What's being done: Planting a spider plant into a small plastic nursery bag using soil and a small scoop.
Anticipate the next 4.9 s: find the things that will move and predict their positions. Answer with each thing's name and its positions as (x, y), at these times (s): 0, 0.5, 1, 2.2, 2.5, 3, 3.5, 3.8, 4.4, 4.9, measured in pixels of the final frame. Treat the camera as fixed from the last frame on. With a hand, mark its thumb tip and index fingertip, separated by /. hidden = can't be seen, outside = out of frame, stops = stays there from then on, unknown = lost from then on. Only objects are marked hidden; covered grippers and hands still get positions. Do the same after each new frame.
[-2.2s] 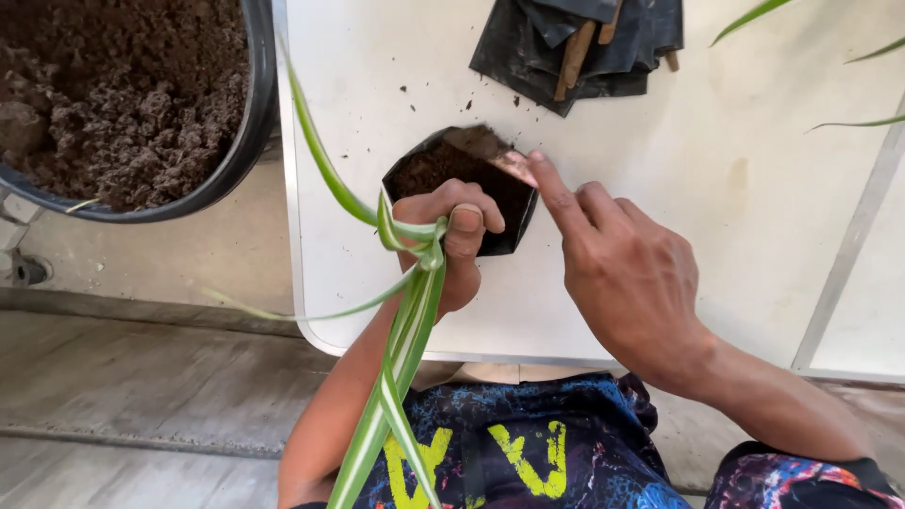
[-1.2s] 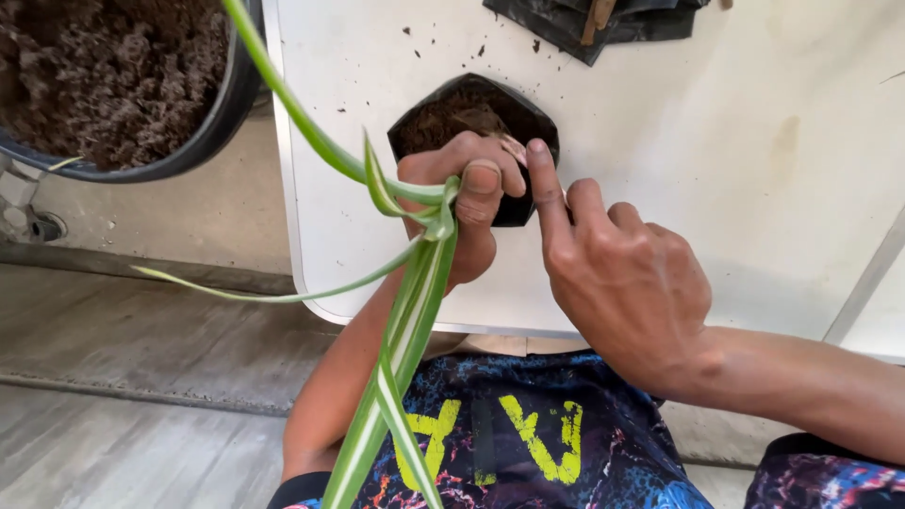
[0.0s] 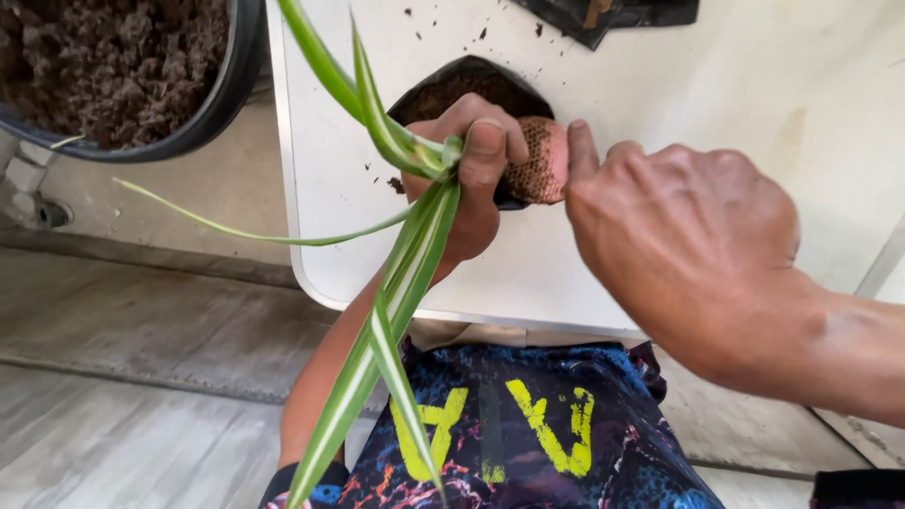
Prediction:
striped spider plant cutting: (440, 170) (422, 156) (442, 170) (485, 139) (482, 138) (469, 121) (476, 125) (571, 148) (618, 149) (605, 184)
small pink scoop: (546, 161) (536, 162) (537, 124) (501, 227) (499, 223) (498, 218) (529, 225) (595, 49) (494, 92) (566, 61)
left hand: (491, 126)/(520, 157) (479, 124)/(508, 155) (491, 125)/(528, 154) (559, 85)/(575, 92) (552, 77)/(575, 104) (537, 68)/(559, 96) (534, 88)/(560, 97) (603, 146)/(609, 111) (621, 140)/(634, 96) (611, 181)/(624, 131)
right hand: (634, 182)/(590, 116) (613, 171)/(589, 143) (615, 151)/(554, 91) (583, 236)/(549, 191) (525, 228)/(499, 200) (507, 243)/(530, 222) (551, 255)/(542, 187) (658, 125)/(666, 96) (528, 100)/(568, 81) (654, 87)/(567, 25)

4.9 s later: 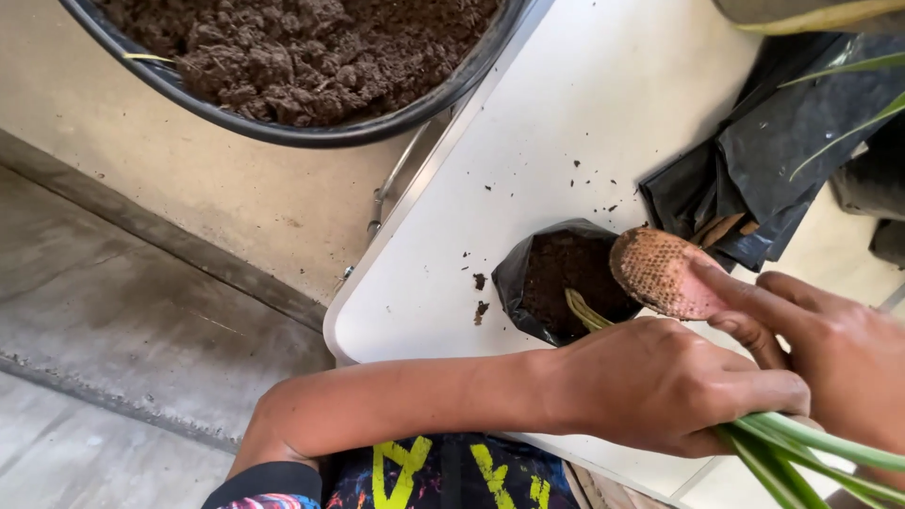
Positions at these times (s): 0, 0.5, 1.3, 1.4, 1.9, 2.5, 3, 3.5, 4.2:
striped spider plant cutting: (752, 431) (746, 436) (747, 416) (739, 410) (740, 370) (742, 366) (733, 385) (712, 397) (701, 399)
small pink scoop: (682, 280) (596, 284) (658, 145) (592, 75) outside (390, 31) outside (705, 105) (687, 346)
left hand: (758, 432)/(785, 408) (758, 434)/(779, 412) (752, 438)/(777, 409) (739, 420)/(776, 401) (729, 375)/(774, 365) (736, 375)/(775, 354) (738, 399)/(766, 377) (714, 390)/(758, 390) (791, 426)/(736, 394)
right hand: (742, 341)/(696, 260) (664, 334)/(609, 264) (680, 199)/(708, 106) (631, 134)/(648, 39) (502, 5)/outside (424, 50)/(441, 72) outside (722, 162)/(728, 73) (679, 379)/(711, 327)

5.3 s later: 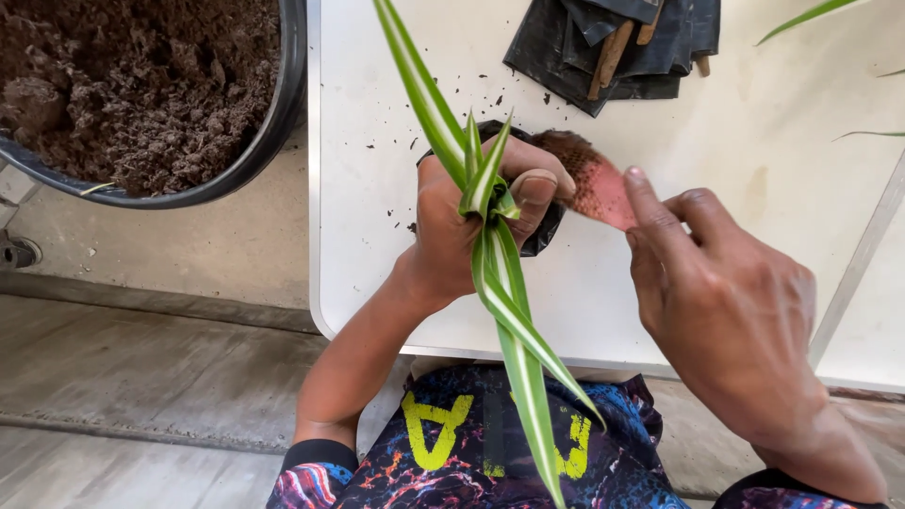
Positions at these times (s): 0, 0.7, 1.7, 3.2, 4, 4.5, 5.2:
striped spider plant cutting: (485, 209) (472, 205) (484, 199) (488, 206) (491, 213) (471, 233) (484, 227)
small pink scoop: (600, 189) (552, 177) (564, 200) (523, 112) (526, 178) (490, 147) (549, 162)
left hand: (544, 180)/(563, 188) (531, 178)/(554, 180) (538, 175)/(565, 182) (549, 164)/(572, 148) (553, 188)/(568, 157) (532, 209)/(537, 187) (560, 199)/(567, 171)
right hand: (635, 236)/(625, 172) (583, 216)/(572, 136) (567, 225)/(579, 151) (565, 177)/(579, 144) (540, 184)/(518, 129) (514, 168)/(493, 105) (554, 197)/(562, 121)

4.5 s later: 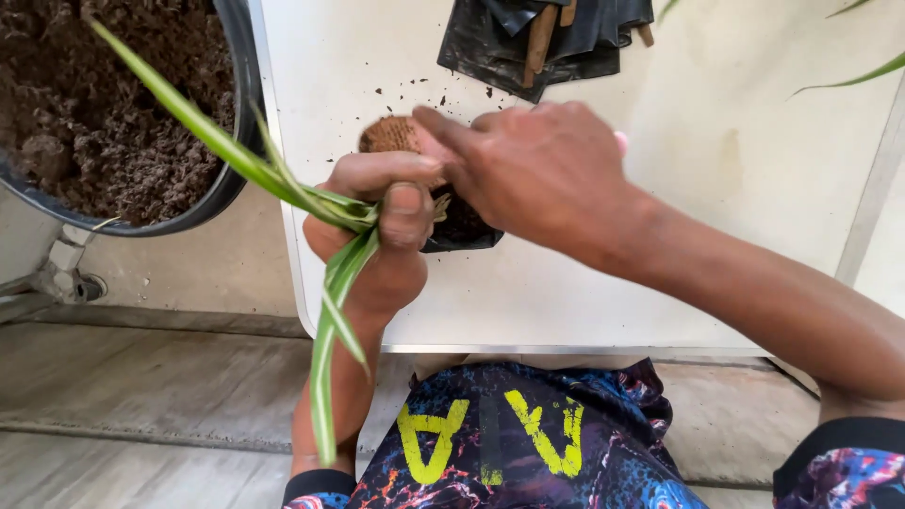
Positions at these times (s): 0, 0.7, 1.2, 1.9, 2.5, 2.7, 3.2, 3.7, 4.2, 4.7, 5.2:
striped spider plant cutting: (361, 226) (378, 220) (415, 207) (455, 204) (500, 182) (485, 193) (474, 209) (471, 218) (416, 214) (408, 156) (410, 154)
small pink scoop: (421, 144) (487, 151) (522, 111) outside (148, 74) (142, 53) (132, 79) (137, 9) (519, 70) (531, 216) (501, 218)
left hand: (407, 197)/(429, 177) (440, 186)/(448, 158) (470, 176)/(462, 140) (491, 210)/(485, 173) (509, 186)/(511, 147) (500, 200)/(504, 162) (488, 217)/(493, 174) (495, 219)/(496, 173) (466, 208)/(459, 158) (442, 148)/(471, 178) (445, 136)/(450, 190)
right hand: (446, 162)/(420, 104) (495, 185)/(492, 110) (534, 144)/(541, 69) outside (170, 71)/(151, 51) (152, 48)/(150, 30) (143, 65)/(135, 48) (165, 4)/outside (564, 111)/(539, 46) (549, 241)/(535, 185) (521, 212)/(561, 194)

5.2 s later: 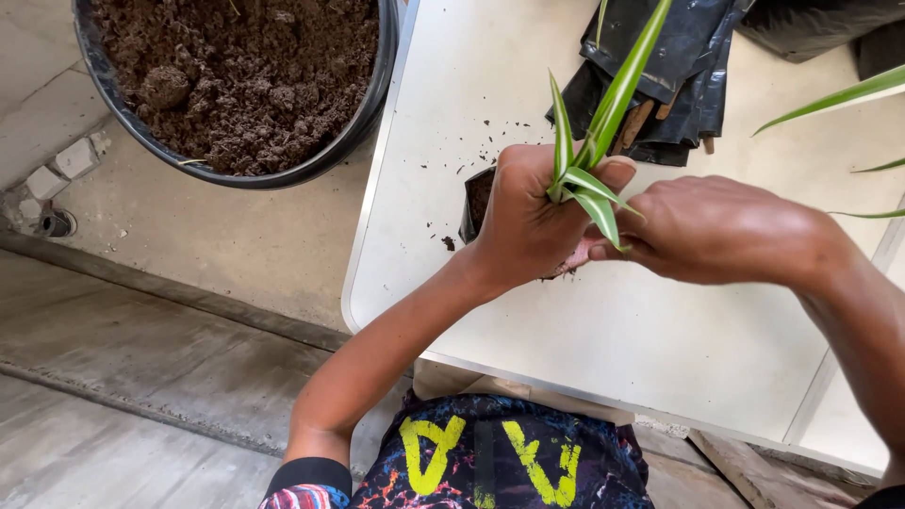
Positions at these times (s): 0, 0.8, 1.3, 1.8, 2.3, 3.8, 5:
striped spider plant cutting: (575, 175) (574, 181) (568, 183) (571, 176) (563, 176) (574, 187) (559, 190)
small pink scoop: (577, 254) (621, 242) (600, 256) (583, 275) (546, 280) (632, 245) (611, 215)
left hand: (622, 169)/(591, 213) (631, 185)/(626, 185) (624, 177)/(615, 185) (624, 169)/(616, 178) (621, 168)/(595, 191) (631, 182)/(621, 197) (614, 196)/(616, 195)
right hand: (599, 253)/(634, 248) (653, 240)/(661, 229) (630, 275)/(642, 229) (600, 313)/(600, 251) (555, 292)/(576, 275) (659, 278)/(623, 239) (606, 255)/(625, 182)

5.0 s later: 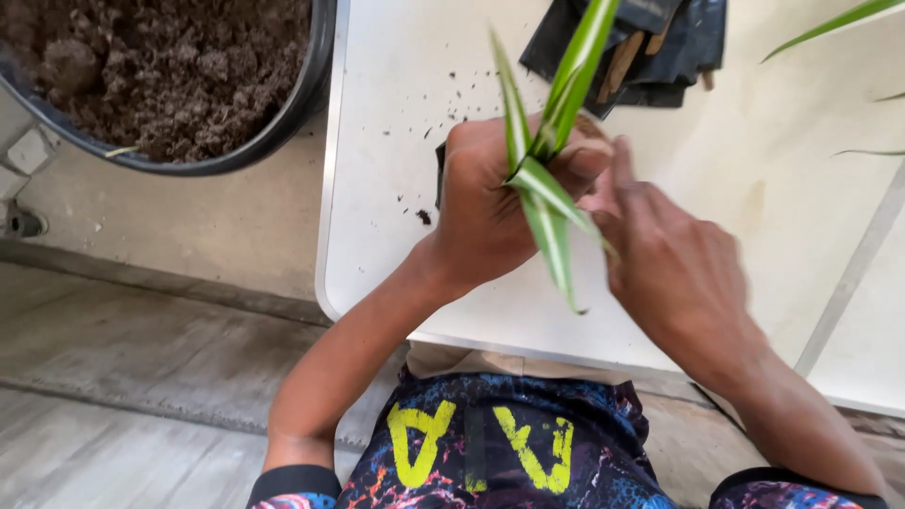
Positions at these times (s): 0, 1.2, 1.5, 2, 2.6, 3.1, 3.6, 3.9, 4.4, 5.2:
striped spider plant cutting: (530, 165) (558, 157) (546, 173) (496, 148) (509, 201) (513, 203) (515, 209) (522, 208) (515, 208) (503, 218)
small pink scoop: (600, 177) (540, 258) (528, 275) (616, 203) (556, 182) (594, 221) (562, 240) (576, 228) (579, 176) (596, 142)
left hand: (595, 169)/(599, 164) (625, 151)/(608, 165) (645, 196)/(621, 113) (567, 198)/(548, 128) (566, 171)/(577, 155) (564, 169)/(581, 177) (568, 172)/(580, 180) (572, 173)/(582, 183) (564, 180)/(580, 185) (562, 191)/(568, 190)
right hand: (596, 222)/(613, 137) (557, 251)/(559, 268) (570, 279)/(538, 264) (641, 249)/(625, 207) (560, 206)/(561, 136) (607, 265)/(617, 194) (629, 256)/(607, 248) (626, 241)/(613, 240) (618, 213)/(583, 191) (605, 186)/(611, 113)

